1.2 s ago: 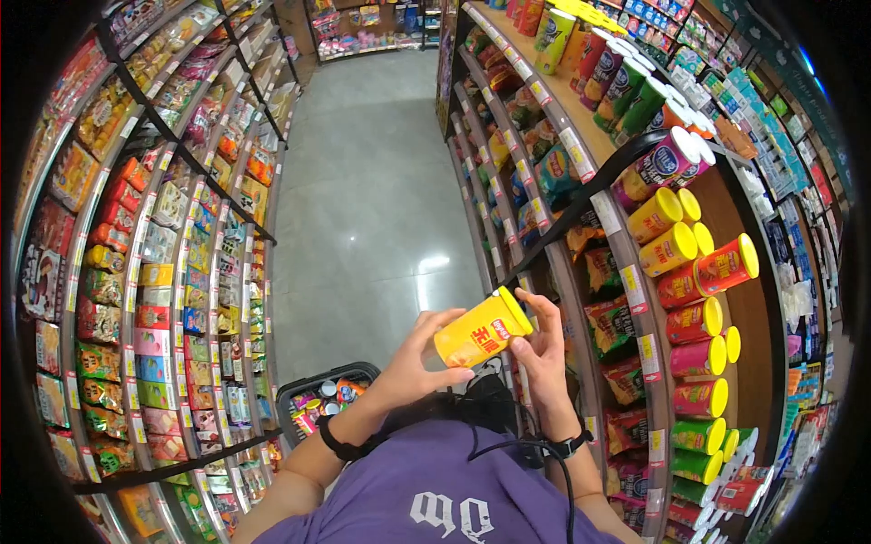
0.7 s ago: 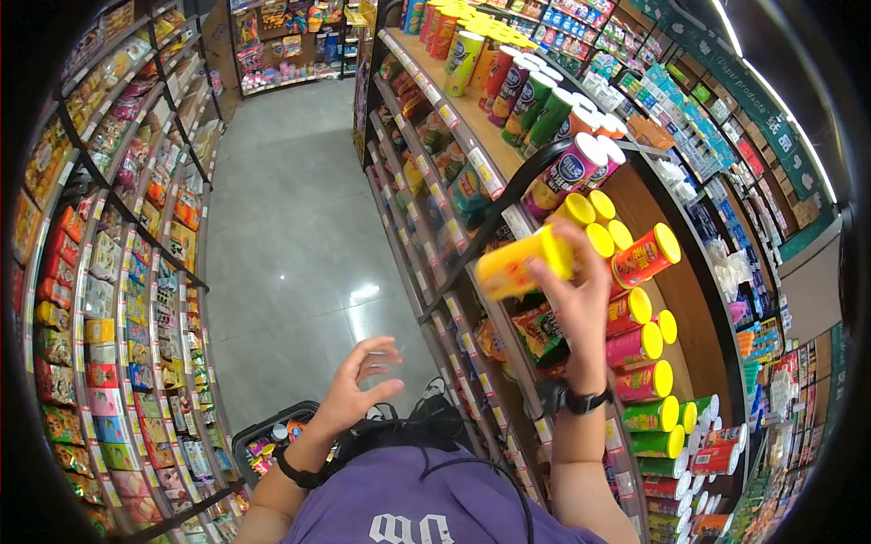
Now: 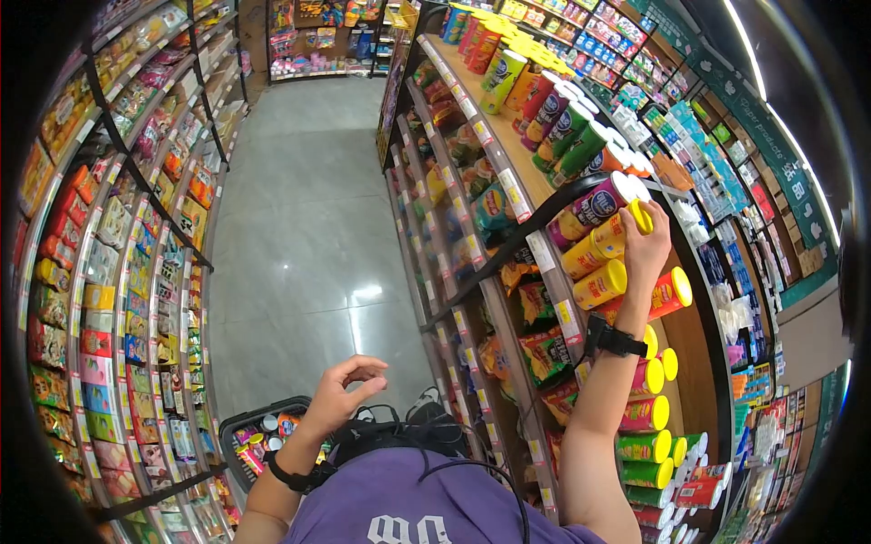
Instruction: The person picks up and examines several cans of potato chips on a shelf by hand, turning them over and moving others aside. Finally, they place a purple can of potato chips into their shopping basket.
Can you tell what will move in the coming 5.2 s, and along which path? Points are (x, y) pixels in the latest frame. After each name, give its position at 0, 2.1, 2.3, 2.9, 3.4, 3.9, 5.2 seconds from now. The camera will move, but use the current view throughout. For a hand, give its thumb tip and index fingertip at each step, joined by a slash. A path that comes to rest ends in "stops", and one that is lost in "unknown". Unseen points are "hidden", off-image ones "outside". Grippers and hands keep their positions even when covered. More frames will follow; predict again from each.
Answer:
short yellow chip can: (619, 230) (630, 227) (622, 230) (642, 244) (638, 260) stops
right hand: (626, 210)/(643, 204) (585, 243)/(589, 230) (635, 220)/(649, 191) (654, 245)/(665, 220) (651, 257)/(661, 228) (654, 260)/(661, 232) (436, 417)/(431, 407)

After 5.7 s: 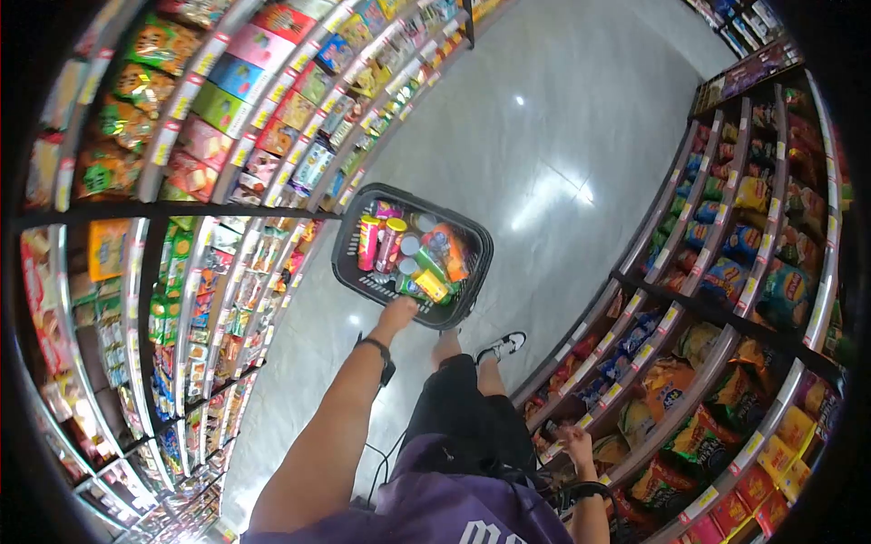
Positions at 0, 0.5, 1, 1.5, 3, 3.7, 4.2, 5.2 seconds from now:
short yellow chip can: (431, 286) (437, 289) (441, 294) (471, 265) (815, 309) (818, 286) (822, 328) (830, 276)
left hand: (414, 307)/(411, 308) (433, 286)/(428, 277) (441, 295)/(431, 278) (465, 280)/(459, 248) (812, 344)/(817, 275) (825, 241)/(815, 288) (833, 286)/(820, 321) (835, 237)/(828, 283)
right hand: (565, 428)/(561, 429) (539, 465)/(536, 466) (533, 458)/(530, 460) (566, 429)/(565, 424) (770, 364)/(786, 328) (780, 370)/(782, 351) unknown

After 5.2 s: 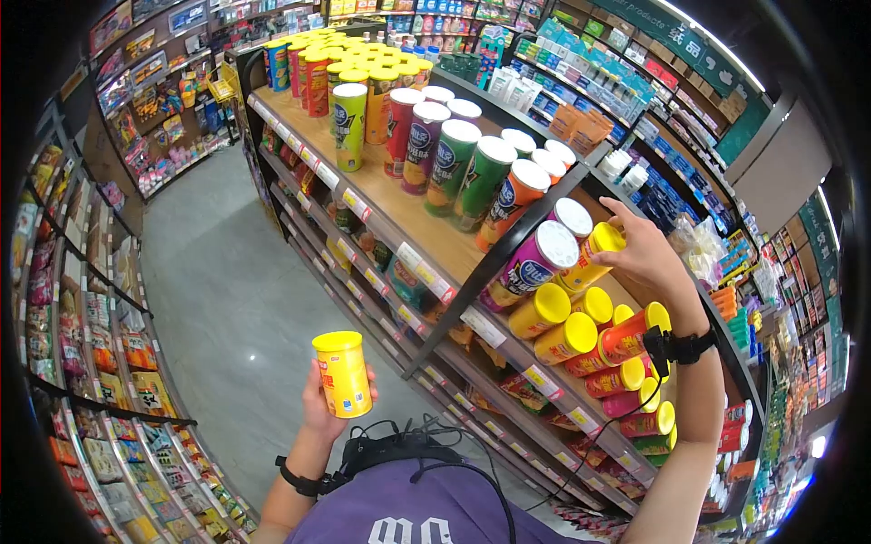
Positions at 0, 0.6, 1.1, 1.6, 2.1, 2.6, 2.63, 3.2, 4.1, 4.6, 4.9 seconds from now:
short yellow chip can: (343, 374) (346, 373) (355, 367) (410, 386) (451, 392) (455, 419) (455, 418) (459, 404) (575, 292) (573, 281) (576, 282)
left hand: (307, 357)/(358, 350) (311, 355)/(362, 349) (313, 355)/(362, 344) (415, 413)/(387, 363) (458, 456)/(428, 401) (461, 462)/(435, 410) (461, 462)/(437, 410) (472, 448)/(445, 402) (450, 442)/(447, 416) (439, 441)/(437, 417) (440, 434)/(438, 413)
right hand: (598, 259)/(606, 202) (598, 263)/(607, 208) (579, 399)/(598, 351) (422, 416)/(413, 354) (482, 371)/(435, 373) (484, 399)/(439, 398) (485, 400)/(441, 395) (477, 421)/(487, 369) (573, 319)/(616, 287) (572, 305)/(618, 271) (568, 313)/(622, 276)

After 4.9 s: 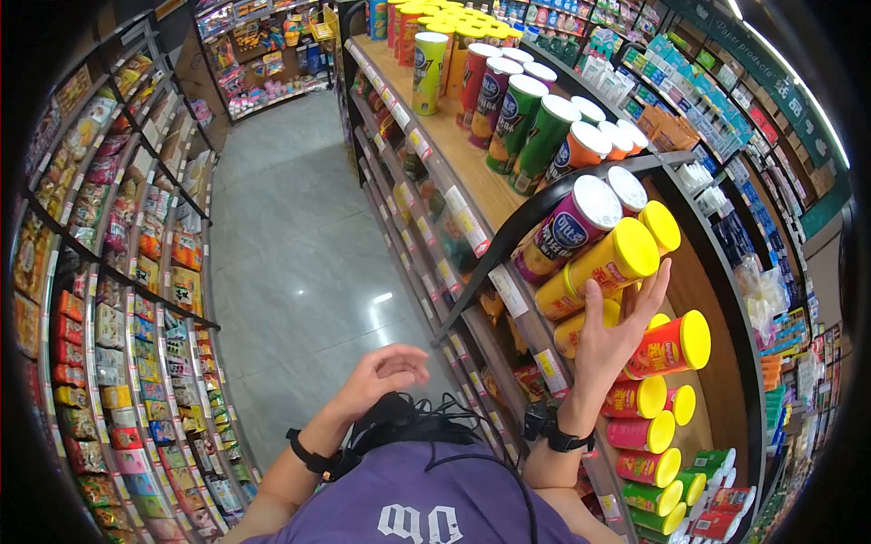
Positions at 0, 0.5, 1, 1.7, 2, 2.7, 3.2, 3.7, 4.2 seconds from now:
left hand: (414, 378)/(424, 358) (526, 282)/(519, 251) (547, 277)/(532, 233) (522, 303)/(515, 257) (435, 336)/(432, 301) (284, 501)/(290, 500) (326, 510)/(326, 509) (304, 482)/(296, 483) (295, 479)/(286, 485)
right hand: (595, 285)/(666, 258) (594, 292)/(670, 263) (592, 284)/(663, 250) (580, 316)/(648, 286) (577, 316)/(641, 284) (386, 428)/(392, 412) (492, 474)/(498, 469) (496, 468)/(494, 470) (472, 484)/(482, 482)

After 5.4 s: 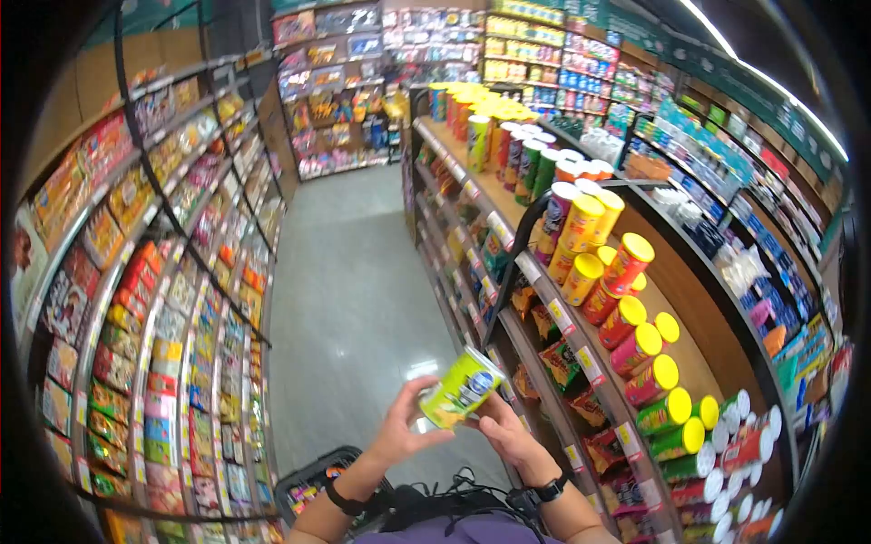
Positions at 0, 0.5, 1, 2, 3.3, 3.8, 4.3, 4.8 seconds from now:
lime green chip can: (460, 389) (509, 506) outside outside (766, 510) (759, 500) (747, 499) (743, 500)
left hand: (449, 434)/(432, 379) (414, 507)/(425, 486) (439, 522)/(448, 515) outside outside (615, 542)/(621, 531) (623, 535)/(627, 527) (624, 536)/(628, 529)
right hand: (481, 419)/(467, 383) (504, 523)/(515, 487) outside outside unknown

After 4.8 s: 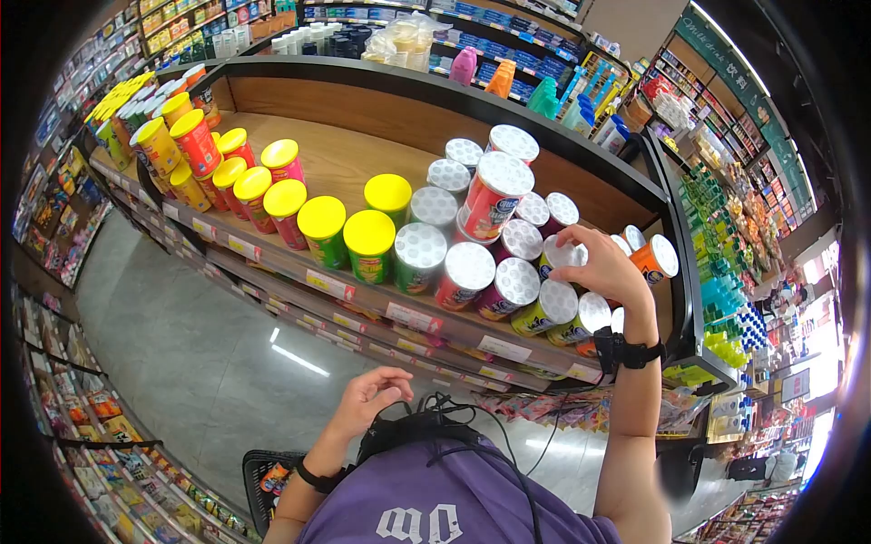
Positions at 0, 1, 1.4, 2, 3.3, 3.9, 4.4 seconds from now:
short purple chip can: (558, 214) (551, 174) (541, 174) (538, 186) (538, 186) (538, 186) hidden
left hand: (398, 392)/(409, 377) (394, 393)/(402, 380) (380, 392)/(387, 380) (425, 406)/(433, 384) (568, 269)/(571, 244) (549, 375)/(553, 342) (283, 512)/(290, 506)
right hand: (558, 275)/(565, 248) (550, 186)/(556, 158) (529, 188)/(538, 167) (592, 254)/(575, 209) (593, 285)/(583, 245) (681, 280)/(702, 245) (461, 416)/(458, 401)

